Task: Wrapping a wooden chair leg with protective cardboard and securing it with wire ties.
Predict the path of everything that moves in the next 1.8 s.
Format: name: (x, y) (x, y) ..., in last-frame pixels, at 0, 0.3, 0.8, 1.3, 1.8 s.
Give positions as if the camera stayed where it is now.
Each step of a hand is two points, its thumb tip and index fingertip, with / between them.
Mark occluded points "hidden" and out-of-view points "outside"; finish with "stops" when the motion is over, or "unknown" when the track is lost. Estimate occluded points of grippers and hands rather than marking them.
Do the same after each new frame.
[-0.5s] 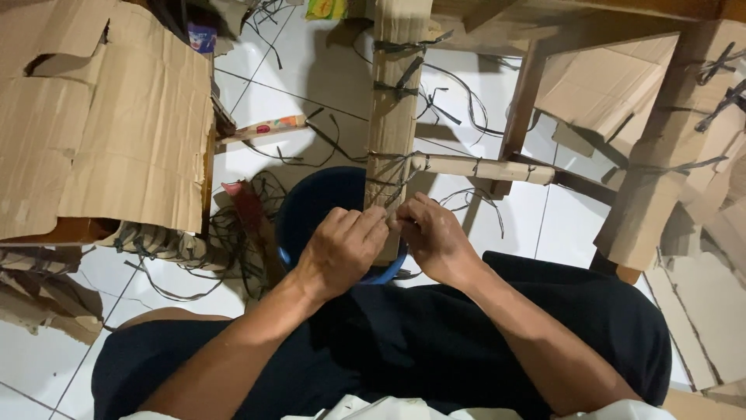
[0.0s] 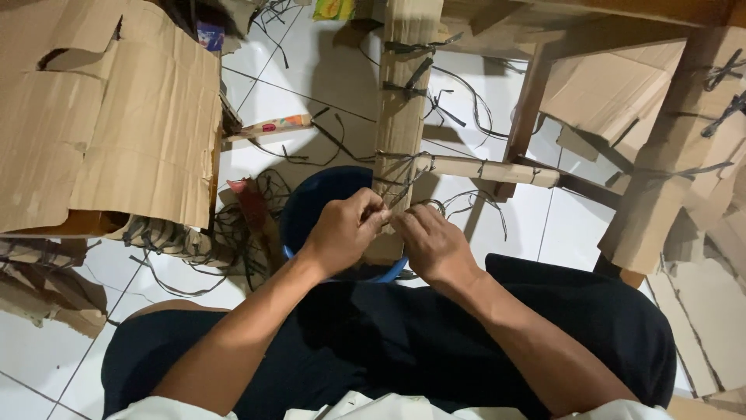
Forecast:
left hand: (384, 218)/(380, 213) (377, 205)/(374, 197) (391, 241)/(382, 239) (392, 234)/(376, 241) (362, 222)/(358, 232)
right hand: (405, 221)/(395, 224) (411, 231)/(395, 230) (402, 223)/(392, 225) (399, 222)/(396, 225) (423, 214)/(430, 219)

